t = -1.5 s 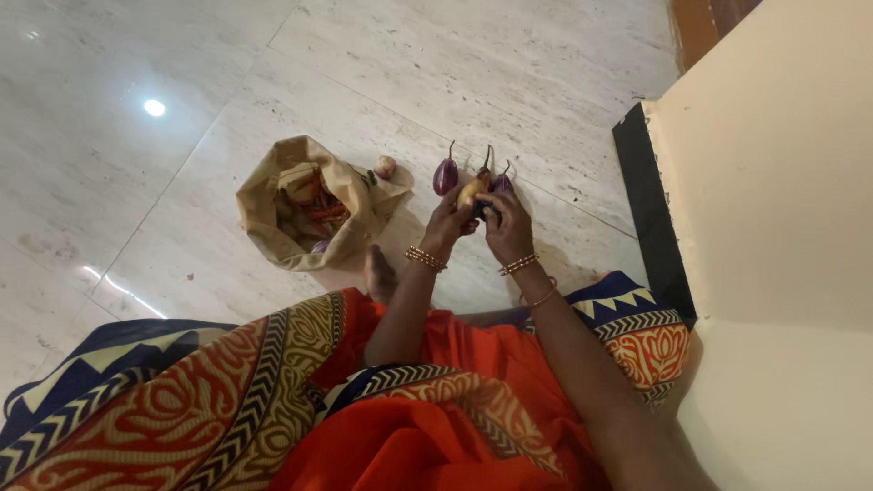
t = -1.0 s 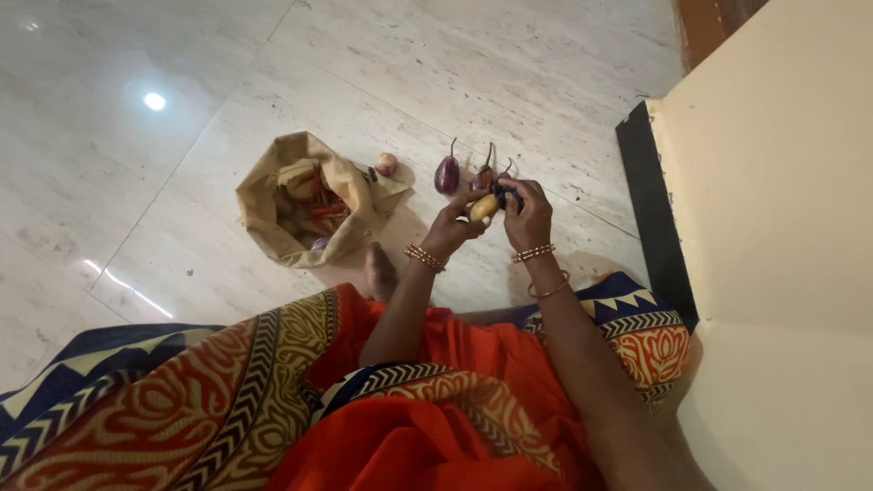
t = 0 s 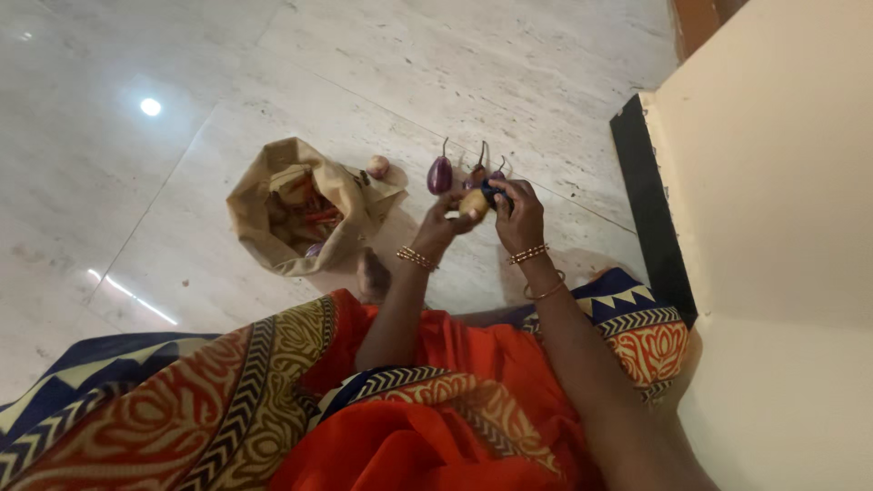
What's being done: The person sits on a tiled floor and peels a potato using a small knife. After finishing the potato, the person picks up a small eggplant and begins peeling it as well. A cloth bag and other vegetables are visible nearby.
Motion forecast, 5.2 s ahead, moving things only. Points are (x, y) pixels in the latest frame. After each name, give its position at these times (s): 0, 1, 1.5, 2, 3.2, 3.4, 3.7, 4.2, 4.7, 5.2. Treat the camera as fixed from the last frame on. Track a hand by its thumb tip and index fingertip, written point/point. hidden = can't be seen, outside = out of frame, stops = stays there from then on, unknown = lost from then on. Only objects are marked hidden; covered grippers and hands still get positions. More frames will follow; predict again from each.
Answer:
yellow-brown potato: (473, 205) (405, 144) (417, 149) stops
small dark blue cloth: (494, 190) (511, 180) (520, 178) (519, 178) (521, 179) (521, 179) (520, 181) (508, 196) (497, 212) (490, 210)
plump purple eggplant: (439, 175) (439, 175) (428, 175) (439, 174) (447, 196) (451, 210) (457, 212) stops
purple eggplant with brown patch: (476, 177) (476, 177) (467, 176) (474, 184) hidden hidden hidden hidden (470, 247) (470, 247)
small purple eggplant: (498, 177) (498, 177) (487, 182) (483, 186) (480, 217) (481, 234) (487, 231) stops
left hand: (472, 215)/(467, 196) (406, 154)/(387, 152) (490, 198)/(452, 160) (492, 200)/(467, 186) (491, 233)/(475, 210) (492, 251)/(476, 235) (501, 243)/(479, 212) (493, 234)/(471, 194) (287, 202)/(282, 196) (302, 237)/(289, 236)
right hand: (497, 195)/(493, 181) (516, 184)/(511, 168) (524, 178)/(519, 163) (522, 179)/(518, 163) (522, 180)/(519, 164) (523, 180)/(521, 164) (523, 182)/(519, 166) (514, 197)/(508, 186) (505, 214)/(497, 204) (502, 212)/(490, 204)

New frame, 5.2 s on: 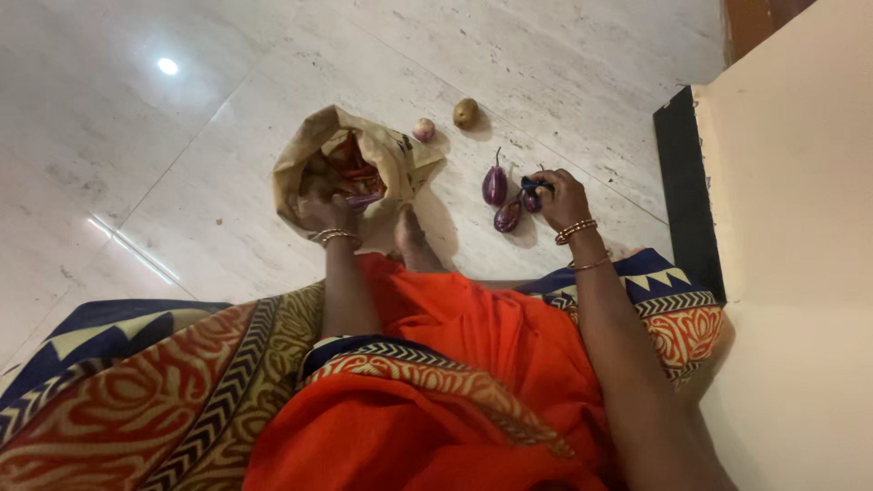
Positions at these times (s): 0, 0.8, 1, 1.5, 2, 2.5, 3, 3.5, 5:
small dark blue cloth: (532, 185) (527, 188) (526, 186) (534, 182) (531, 172) (500, 176) (491, 182) (511, 182) (502, 184)
streaked long-stemmed purple eggplant: (357, 202) (354, 177) (358, 161) (377, 148) (499, 178) (507, 170) (499, 176) (512, 197) (507, 195)
left hand: (336, 196)/(323, 194) (358, 168)/(331, 181) (357, 149)/(338, 152) (376, 129)/(357, 125) (470, 161)/(488, 162) (481, 157)/(494, 170) (474, 165)/(487, 175) (490, 174)/(504, 184) (487, 172)/(502, 183)
right hand: (544, 189)/(533, 179) (533, 189)/(528, 181) (534, 188)/(527, 179) (536, 184)/(534, 170) (531, 175)/(532, 160) (516, 188)/(507, 173) (506, 197)/(498, 183) (526, 185)/(516, 174) (517, 187)/(506, 178)

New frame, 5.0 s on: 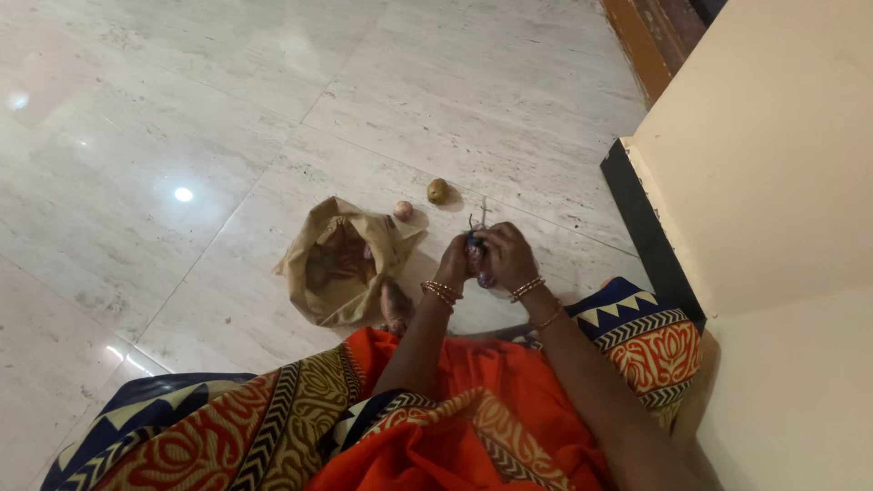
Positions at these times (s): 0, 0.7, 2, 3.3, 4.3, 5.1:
left hand: (464, 233)/(479, 240) (460, 227)/(472, 236) (455, 230)/(467, 235) (475, 246)/(478, 246) (448, 233)/(460, 237) (458, 233)/(470, 238)

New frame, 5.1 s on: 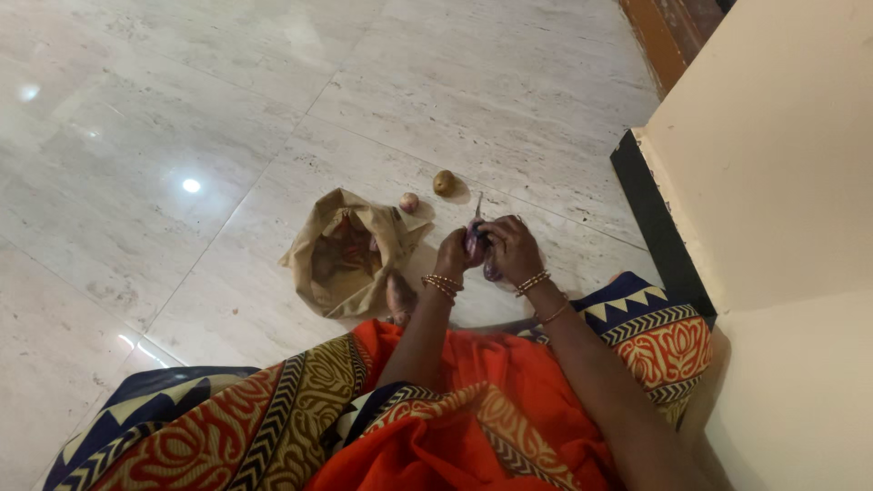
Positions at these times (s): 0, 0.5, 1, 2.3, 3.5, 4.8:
small dark blue cloth: (484, 236) (471, 240) (461, 248) (476, 233) (461, 248) (468, 236)
streaked long-stemmed purple eggplant: (475, 239) (471, 239) (456, 236) (475, 246) (457, 237) (469, 247)
left hand: (464, 225)/(476, 230) (459, 224)/(473, 230) (441, 222)/(450, 231) (462, 225)/(475, 232) (449, 223)/(459, 234) (452, 224)/(465, 229)
right hand: (493, 235)/(483, 228) (486, 240)/(476, 236) (474, 250)/(465, 245) (490, 238)/(480, 231) (475, 250)/(465, 241) (484, 240)/(474, 235)

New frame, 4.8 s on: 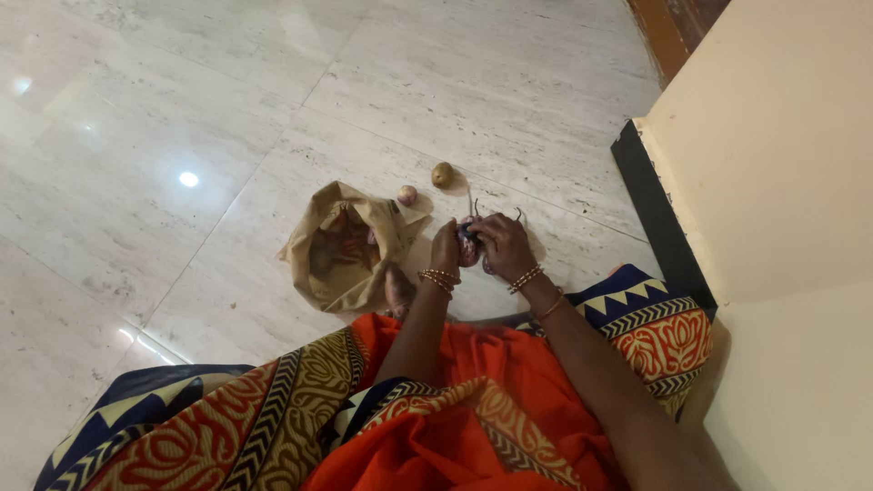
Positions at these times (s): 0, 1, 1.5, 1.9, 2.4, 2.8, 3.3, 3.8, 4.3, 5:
streaked long-stemmed purple eggplant: (468, 243) (458, 233) (471, 240) (460, 230) (466, 237) (461, 232) (458, 230) (468, 234) (453, 231) (460, 231)

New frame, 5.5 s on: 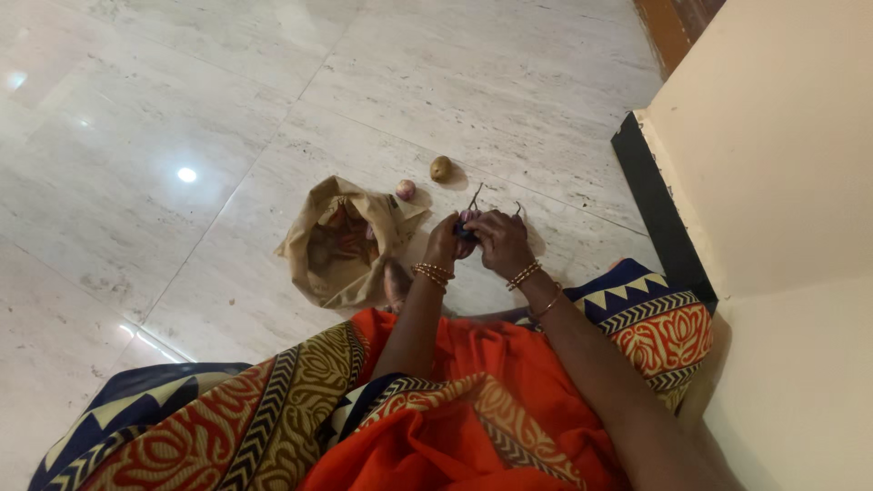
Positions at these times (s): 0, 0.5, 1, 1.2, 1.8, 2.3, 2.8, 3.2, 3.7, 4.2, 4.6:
left hand: (453, 212)/(463, 230) (439, 210)/(450, 217) (457, 213)/(467, 223) (450, 212)/(461, 219) (452, 215)/(464, 222) (441, 210)/(452, 216) (456, 214)/(465, 228) (440, 211)/(452, 217) (454, 212)/(467, 223) (438, 210)/(451, 220) (448, 212)/(465, 221)

